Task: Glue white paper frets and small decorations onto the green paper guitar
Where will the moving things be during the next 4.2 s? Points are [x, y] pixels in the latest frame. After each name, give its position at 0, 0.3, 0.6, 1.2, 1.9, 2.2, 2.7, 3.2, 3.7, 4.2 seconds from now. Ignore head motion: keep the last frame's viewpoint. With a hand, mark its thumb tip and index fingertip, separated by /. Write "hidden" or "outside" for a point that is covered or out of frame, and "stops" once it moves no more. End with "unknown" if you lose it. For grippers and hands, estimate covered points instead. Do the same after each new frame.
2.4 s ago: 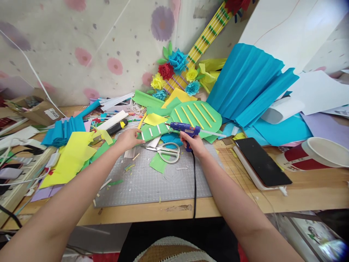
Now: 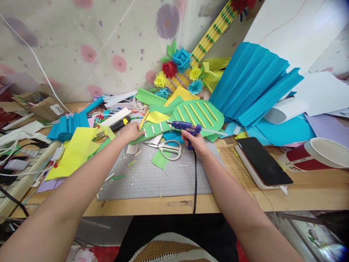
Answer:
blue hot glue gun: [188, 130] [188, 129] [187, 130] [186, 132] [185, 131] [183, 131] [173, 140] [175, 140] [173, 142] [172, 142]
white paper fret: hidden hidden hidden hidden [122, 143] [140, 135] [148, 141] stops
left hand: [145, 133]/[139, 131] [145, 130]/[137, 130] [129, 132]/[126, 133] [116, 148]/[110, 150] [126, 145]/[123, 142] [145, 140]/[140, 132] [150, 148]/[149, 136] stops
right hand: [182, 130]/[184, 137] [181, 130]/[184, 138] [180, 131]/[184, 138] [179, 133]/[183, 139] [178, 133]/[182, 140] [177, 134]/[182, 141] [168, 146]/[173, 148] [169, 146]/[171, 145] stops

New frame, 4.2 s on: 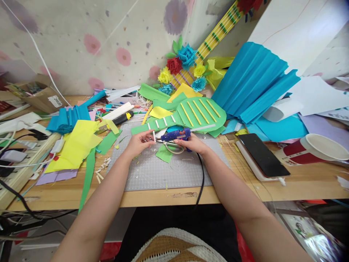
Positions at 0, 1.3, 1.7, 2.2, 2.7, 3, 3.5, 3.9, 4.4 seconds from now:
blue hot glue gun: [178, 135] [180, 133] [180, 133] [181, 131] stops
white paper fret: [154, 136] [157, 141] [152, 136] [140, 129] stops
left hand: [156, 143]/[155, 130] [158, 147]/[159, 135] [152, 142]/[152, 131] [141, 134]/[141, 127] [142, 133]/[140, 130] [142, 134]/[138, 132] [143, 135]/[139, 133] [143, 134]/[140, 132] [140, 129]/[137, 124]
right hand: [174, 141]/[175, 142] [175, 138]/[177, 139] [175, 137]/[177, 138] [176, 135]/[177, 137] stops

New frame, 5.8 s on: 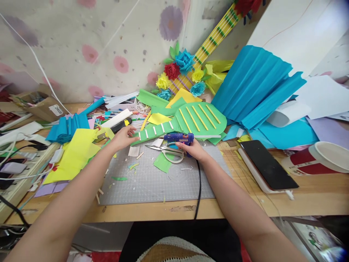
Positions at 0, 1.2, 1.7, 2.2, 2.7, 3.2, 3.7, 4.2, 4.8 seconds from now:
blue hot glue gun: [181, 138] [181, 139] [181, 138] [181, 139] [181, 139] [181, 139] [188, 133] stops
left hand: [140, 138]/[136, 132] [141, 140]/[139, 135] [141, 140]/[139, 134] [141, 140]/[139, 135] [142, 140]/[139, 135] [142, 140]/[139, 136] [138, 141]/[136, 130] [118, 134]/[121, 132] [108, 141]/[112, 141]
right hand: [175, 143]/[175, 141] [175, 144]/[174, 138] [175, 144]/[174, 138] [176, 143]/[174, 139] [175, 144]/[174, 140] [176, 143]/[177, 144] [182, 134]/[184, 142] [183, 133]/[185, 137] [181, 135]/[183, 138]

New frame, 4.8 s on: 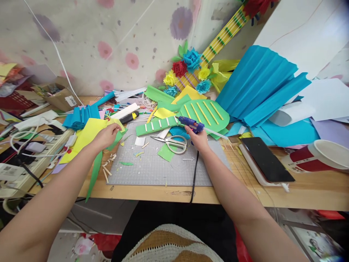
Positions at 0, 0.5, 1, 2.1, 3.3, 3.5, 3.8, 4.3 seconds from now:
white paper fret: hidden hidden hidden hidden [108, 170] [112, 160] [124, 143] [142, 141]
left hand: [118, 130]/[121, 131] [120, 137]/[122, 138] [125, 136]/[120, 140] [126, 132]/[123, 133] [110, 172]/[107, 169] [113, 159]/[111, 160] [124, 143]/[126, 143] [142, 138]/[142, 139]

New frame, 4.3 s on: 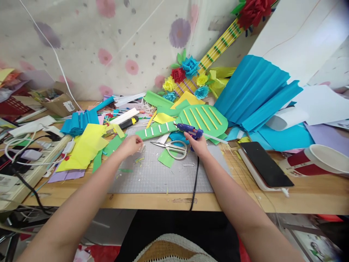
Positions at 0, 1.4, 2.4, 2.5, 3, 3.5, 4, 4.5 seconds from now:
green paper guitar: [190, 122] [190, 122] [185, 116] [178, 112] [152, 89] [154, 89] [148, 94] [156, 92]
blue hot glue gun: [190, 131] [192, 131] [194, 130] [193, 130] [213, 130] [207, 138] [208, 141] [208, 141]
white paper fret: [142, 146] [138, 134] hidden hidden hidden hidden hidden hidden
left hand: [142, 144]/[141, 145] [138, 137]/[138, 132] [152, 129]/[152, 117] [146, 126]/[144, 114] [126, 122]/[114, 113] [130, 123]/[119, 113] [123, 125]/[113, 115] [137, 126]/[125, 118]
right hand: [184, 133]/[186, 138] [185, 133]/[186, 135] [187, 131]/[187, 135] [187, 132]/[186, 136] [205, 134]/[207, 137] [202, 142]/[203, 141] [233, 143]/[236, 138] [199, 136]/[203, 133]

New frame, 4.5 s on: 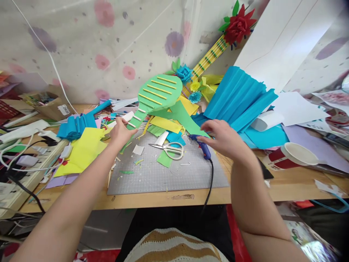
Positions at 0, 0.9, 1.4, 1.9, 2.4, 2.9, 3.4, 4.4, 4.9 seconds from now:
green paper guitar: [154, 98] [133, 94] [121, 92] [120, 116] [124, 124] stops
white paper fret: hidden hidden hidden hidden hidden hidden [160, 141] [161, 141] [144, 133]
right hand: [195, 137]/[198, 135] [154, 134]/[152, 134] [160, 137]/[160, 133] [165, 140]/[164, 139] [169, 135]/[167, 136] [165, 140]/[168, 141] [164, 142]/[168, 139] [167, 140]/[169, 141] [170, 136]/[169, 136]

